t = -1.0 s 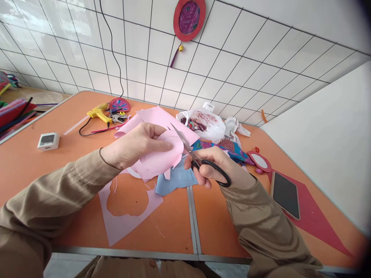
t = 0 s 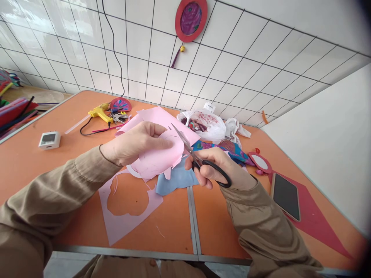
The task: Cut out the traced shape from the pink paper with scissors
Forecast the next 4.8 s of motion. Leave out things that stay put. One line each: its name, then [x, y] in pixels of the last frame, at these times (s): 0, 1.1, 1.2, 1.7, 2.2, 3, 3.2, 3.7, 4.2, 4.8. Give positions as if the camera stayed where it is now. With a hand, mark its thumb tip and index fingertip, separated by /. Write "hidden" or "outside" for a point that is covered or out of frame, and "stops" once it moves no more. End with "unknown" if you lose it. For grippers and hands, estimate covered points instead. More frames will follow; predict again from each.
left hand: [177, 144]/[175, 151] [175, 139]/[169, 151] [176, 138]/[169, 150] [178, 140]/[171, 144] [175, 139]/[169, 143] [178, 141]/[174, 144] [178, 144]/[174, 146] [180, 146]/[177, 149] [178, 145]/[176, 148] [175, 141]/[173, 141]

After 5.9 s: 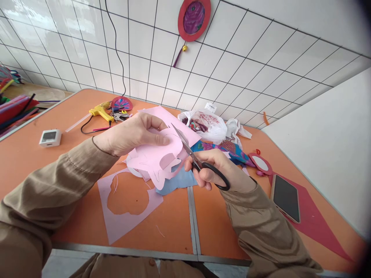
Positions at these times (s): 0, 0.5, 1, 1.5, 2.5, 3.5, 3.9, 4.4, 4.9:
black-handled scissors: [194, 157] [193, 157] [198, 150] [198, 150] [197, 151] [196, 153] [196, 154] [196, 155] [199, 155]
pink paper cutout with traced outline: [161, 152] [160, 153] [166, 141] [168, 140] [166, 140] [163, 141] [162, 141] [162, 141] [165, 145]
left hand: [172, 142]/[168, 142] [173, 142]/[171, 143] [176, 130]/[174, 128] [176, 135]/[175, 131] [176, 134]/[174, 130] [172, 134]/[172, 130] [170, 135]/[171, 130] [171, 131]/[168, 136] [172, 137]/[166, 144]
right hand: [196, 175]/[187, 172] [196, 174]/[186, 172] [201, 161]/[190, 164] [199, 161]/[191, 166] [197, 161]/[190, 165] [197, 165]/[190, 167] [196, 166]/[189, 168] [203, 174]/[188, 171] [213, 168]/[190, 169]

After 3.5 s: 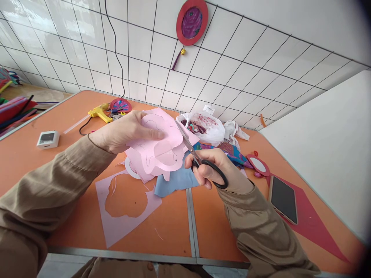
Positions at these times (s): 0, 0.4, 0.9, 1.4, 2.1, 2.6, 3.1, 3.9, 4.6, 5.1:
left hand: [170, 136]/[170, 132] [168, 138]/[170, 133] [170, 134]/[167, 138] [171, 140]/[165, 146] [172, 144]/[161, 150] [171, 143]/[162, 147] [169, 138]/[166, 143] [170, 139]/[164, 141] [166, 135]/[164, 140] [168, 136]/[157, 141]
right hand: [195, 167]/[188, 169] [194, 169]/[187, 170] [201, 176]/[186, 173] [210, 171]/[188, 171] [197, 174]/[188, 172] [201, 174]/[188, 173] [199, 177]/[187, 174] [196, 174]/[188, 174] [196, 175]/[188, 174] [199, 176]/[187, 175]

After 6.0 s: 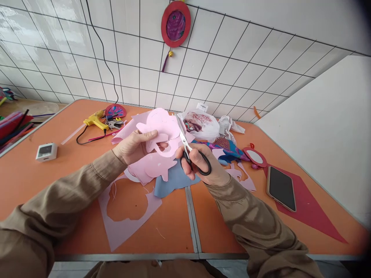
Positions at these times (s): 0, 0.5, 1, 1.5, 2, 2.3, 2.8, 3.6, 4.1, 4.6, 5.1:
black-handled scissors: [187, 148] [187, 146] [186, 148] [178, 162] [175, 174] [181, 179] [180, 181] [179, 194] stops
pink paper cutout with traced outline: [161, 130] [160, 131] [155, 128] [133, 109] [166, 140] [172, 164] [169, 172] stops
left hand: [159, 131]/[164, 132] [172, 145]/[168, 140] [155, 120]/[160, 133] [128, 101]/[136, 109] [164, 129]/[167, 139] [171, 156]/[174, 170] [166, 168]/[168, 178] [165, 168]/[166, 179] [168, 170]/[169, 179] [171, 179]/[171, 181] [178, 183]/[175, 176]
right hand: [189, 148]/[180, 160] [188, 150]/[179, 161] [187, 153]/[179, 161] [171, 184]/[173, 165] [174, 182]/[178, 175] [177, 177]/[178, 166] [182, 172]/[180, 169] [183, 177]/[183, 172] [172, 180]/[166, 171] [170, 173]/[175, 180] [170, 172]/[175, 150]

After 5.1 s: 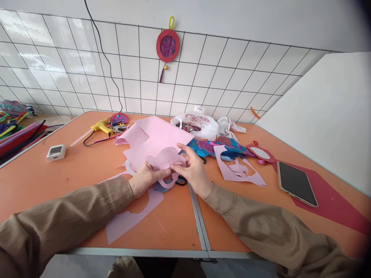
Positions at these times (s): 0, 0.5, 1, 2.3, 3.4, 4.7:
pink paper cutout with traced outline: [167, 164] [167, 163] [166, 164] [165, 166] [165, 164] [158, 158]
left hand: [177, 169]/[175, 167] [175, 167]/[172, 174] [175, 167]/[171, 172] [173, 164]/[171, 176] [177, 174]/[171, 170] [163, 155]/[165, 160]
right hand: [170, 164]/[175, 144] [171, 165]/[173, 149] [173, 162]/[172, 150] [172, 168]/[176, 168] [171, 169]/[174, 168] [180, 169]/[175, 167]

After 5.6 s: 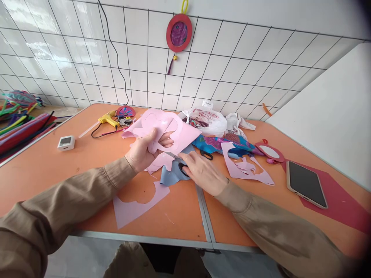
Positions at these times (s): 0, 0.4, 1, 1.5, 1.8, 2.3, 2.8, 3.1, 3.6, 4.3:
black-handled scissors: [182, 162] [197, 142] [211, 148] [202, 148] [206, 147] [208, 144] [206, 159] [202, 160] stops
pink paper cutout with traced outline: [161, 130] [162, 133] [166, 147] [174, 152] [178, 156] [178, 155] [173, 149] [170, 149] [173, 153] [177, 155]
left hand: [159, 126]/[168, 126] [163, 130]/[169, 138] [168, 144]/[174, 151] [176, 152]/[182, 157] [170, 148]/[183, 151] [180, 158]/[174, 164] [172, 149]/[160, 162] [169, 145]/[167, 156] [176, 152]/[176, 159] [178, 158]/[179, 158]
right hand: [187, 165]/[178, 156] [195, 153]/[194, 138] [200, 153]/[199, 145] [187, 159]/[191, 147] [192, 158]/[191, 151] [197, 156]/[197, 144] [215, 169]/[200, 170] [210, 168]/[200, 173] [204, 165]/[197, 172] [204, 169]/[197, 172]

